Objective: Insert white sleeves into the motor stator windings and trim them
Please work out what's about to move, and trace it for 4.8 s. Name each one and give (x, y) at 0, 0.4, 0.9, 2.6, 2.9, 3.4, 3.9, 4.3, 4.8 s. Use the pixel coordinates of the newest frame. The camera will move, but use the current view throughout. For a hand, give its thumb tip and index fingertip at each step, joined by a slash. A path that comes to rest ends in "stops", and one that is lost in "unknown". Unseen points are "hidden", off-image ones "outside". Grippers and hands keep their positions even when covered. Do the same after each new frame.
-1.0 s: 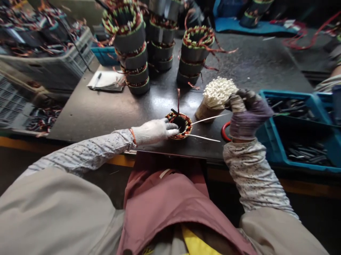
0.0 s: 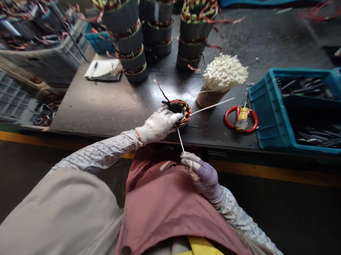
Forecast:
copper-wound motor stator: (178, 113) (177, 114) (178, 113) (174, 119) (167, 120) (169, 122) (167, 122) stops
red-handled scissors: (241, 116) (241, 116) (241, 116) (242, 112) (233, 113) (238, 138) (189, 144) (195, 137) (189, 128)
small yellow-labelled tool: (242, 118) (242, 118) (242, 118) (242, 118) (227, 103) (221, 107) stops
thin white sleeve: (213, 106) (213, 105) (213, 108) (208, 119) (200, 111) (200, 111) (198, 111) (200, 112) (185, 97)
thin white sleeve: (181, 140) (177, 122) (180, 129) (185, 135) (186, 130) (191, 132) (190, 124) hidden hidden
left hand: (176, 129)/(182, 117) (176, 126)/(180, 111) (179, 124)/(183, 124) (169, 134)/(175, 123) (167, 134)/(171, 123) (166, 138)/(169, 127) (166, 138)/(169, 127) (166, 137)/(169, 127) (159, 136)/(164, 128)
right hand: (189, 167)/(182, 162) (179, 142)/(174, 138) (179, 131)/(179, 132) (242, 115)/(247, 116) (236, 103)/(239, 110) (230, 141)/(235, 136) (191, 145)/(187, 131) (197, 137)/(195, 125) (186, 129)/(184, 119)

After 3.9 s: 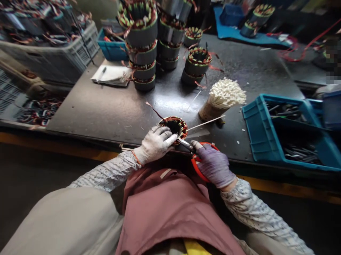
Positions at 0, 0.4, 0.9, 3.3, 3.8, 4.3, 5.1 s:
copper-wound motor stator: (173, 131) (173, 131) (171, 132) (169, 86) stops
copper-wound motor stator: (198, 62) (198, 62) (198, 62) (198, 62) (178, 129) (184, 128) (184, 127)
red-handled scissors: (197, 154) (203, 147) (197, 139) (245, 140) stops
thin white sleeve: (205, 123) (206, 125) (194, 109) hidden hidden hidden hidden
thin white sleeve: hidden hidden hidden hidden (244, 103) (222, 115) (191, 132)
left hand: (174, 146)/(177, 136) (174, 145)/(177, 136) (167, 144)/(172, 136) (192, 164)/(197, 150) (182, 140)/(183, 135) (187, 140)/(189, 136) (189, 134)/(193, 119)
right hand: (197, 154)/(192, 141) (202, 147)/(200, 135) (191, 138)/(189, 129) unknown

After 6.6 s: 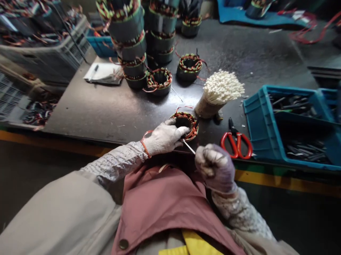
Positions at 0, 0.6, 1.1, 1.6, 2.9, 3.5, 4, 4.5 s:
copper-wound motor stator: (184, 127) (180, 128) (185, 128) (190, 127) (191, 125) (189, 129) (194, 127) (181, 128)
thin white sleeve: (189, 147) (192, 157) (222, 141) (228, 127) (230, 127) (229, 136) (229, 140) (216, 121)
thin white sleeve: hidden hidden (202, 139) (193, 158) (193, 142) (193, 147) (192, 160) (204, 158)
left hand: (182, 142)/(187, 130) (168, 133)/(176, 132) (176, 137)/(187, 138) (184, 141)/(193, 132) (190, 138)/(196, 139) (186, 142)/(193, 141) (178, 128)/(178, 128) (168, 136)/(172, 136)
right hand: (198, 139)/(202, 150) (241, 86)/(239, 88) (215, 173)/(217, 173) (199, 189)/(199, 188) (190, 144)/(191, 146) (210, 135)/(200, 147) (187, 145)/(187, 134) (250, 110)/(251, 104)

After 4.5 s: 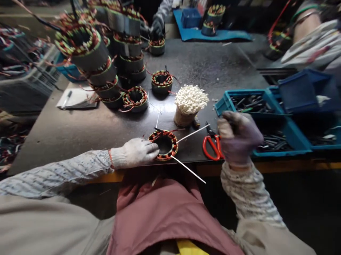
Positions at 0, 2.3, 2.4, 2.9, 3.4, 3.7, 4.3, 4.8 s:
thin white sleeve: (193, 132) (173, 123) (173, 123) (172, 121) (172, 120) hidden hidden hidden
thin white sleeve: (189, 170) (195, 137) (194, 136) (194, 135) (194, 133) (193, 137) stops
thin white sleeve: hidden hidden (177, 172) (167, 175) (164, 164) (164, 162) (165, 158) (166, 157)
left hand: (152, 154)/(156, 153) (161, 158)/(163, 150) (161, 159)/(163, 150) (161, 157)/(165, 147) (162, 155)/(165, 144) (161, 154)/(163, 144) (162, 155)/(168, 154) (161, 155)/(167, 154)

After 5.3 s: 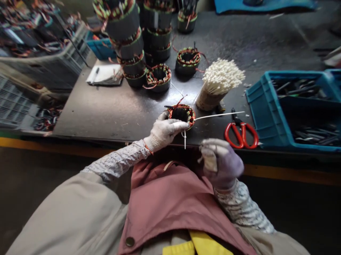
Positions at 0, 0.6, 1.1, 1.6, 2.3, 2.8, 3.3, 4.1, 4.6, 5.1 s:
copper-wound motor stator: (181, 118) (181, 119) (179, 123) (174, 126) (173, 126) (172, 127) (170, 126) (168, 66) (163, 65) (158, 65)
copper-wound motor stator: (188, 62) (188, 62) (188, 62) (188, 62) (188, 62) (188, 62) (188, 62) (188, 62) (184, 84) (180, 110)
red-handled scissors: (240, 132) (240, 132) (240, 132) (223, 162) (204, 156) (206, 142) (213, 143) (229, 139) (227, 130) (232, 131)
thin white sleeve: hidden (202, 96) (203, 100) (195, 91) hidden hidden hidden hidden hidden hidden
thin white sleeve: (219, 115) (219, 119) (216, 133) (218, 121) (214, 126) (200, 107) (191, 105) stops
thin white sleeve: (185, 140) (185, 143) (186, 142) (190, 154) hidden hidden hidden hidden hidden hidden
left hand: (183, 130)/(188, 128) (181, 130)/(187, 127) (174, 136)/(180, 121) (175, 141)/(176, 132) (172, 140)/(175, 132) (166, 140)/(172, 134) (170, 143)/(185, 131) (185, 60)/(197, 38) unknown
right hand: (203, 158)/(200, 156) (188, 150)/(186, 154) (243, 124)/(238, 121) (218, 161)/(214, 145) (202, 150)/(199, 137) (203, 138)/(201, 127) (206, 138)/(204, 129) (229, 136)/(229, 126) (226, 129)/(228, 122) (220, 100)/(225, 96)

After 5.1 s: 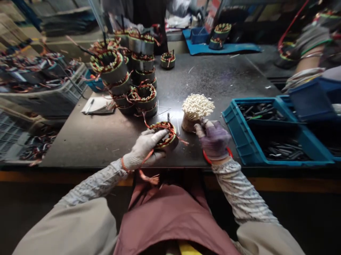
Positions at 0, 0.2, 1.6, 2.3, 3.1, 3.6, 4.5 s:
copper-wound motor stator: (167, 134) (166, 143) (170, 142) stops
thin white sleeve: hidden hidden hidden (178, 168) (175, 155) (175, 154) (177, 150)
right hand: (198, 125)/(202, 120) (191, 119)/(198, 116) unknown

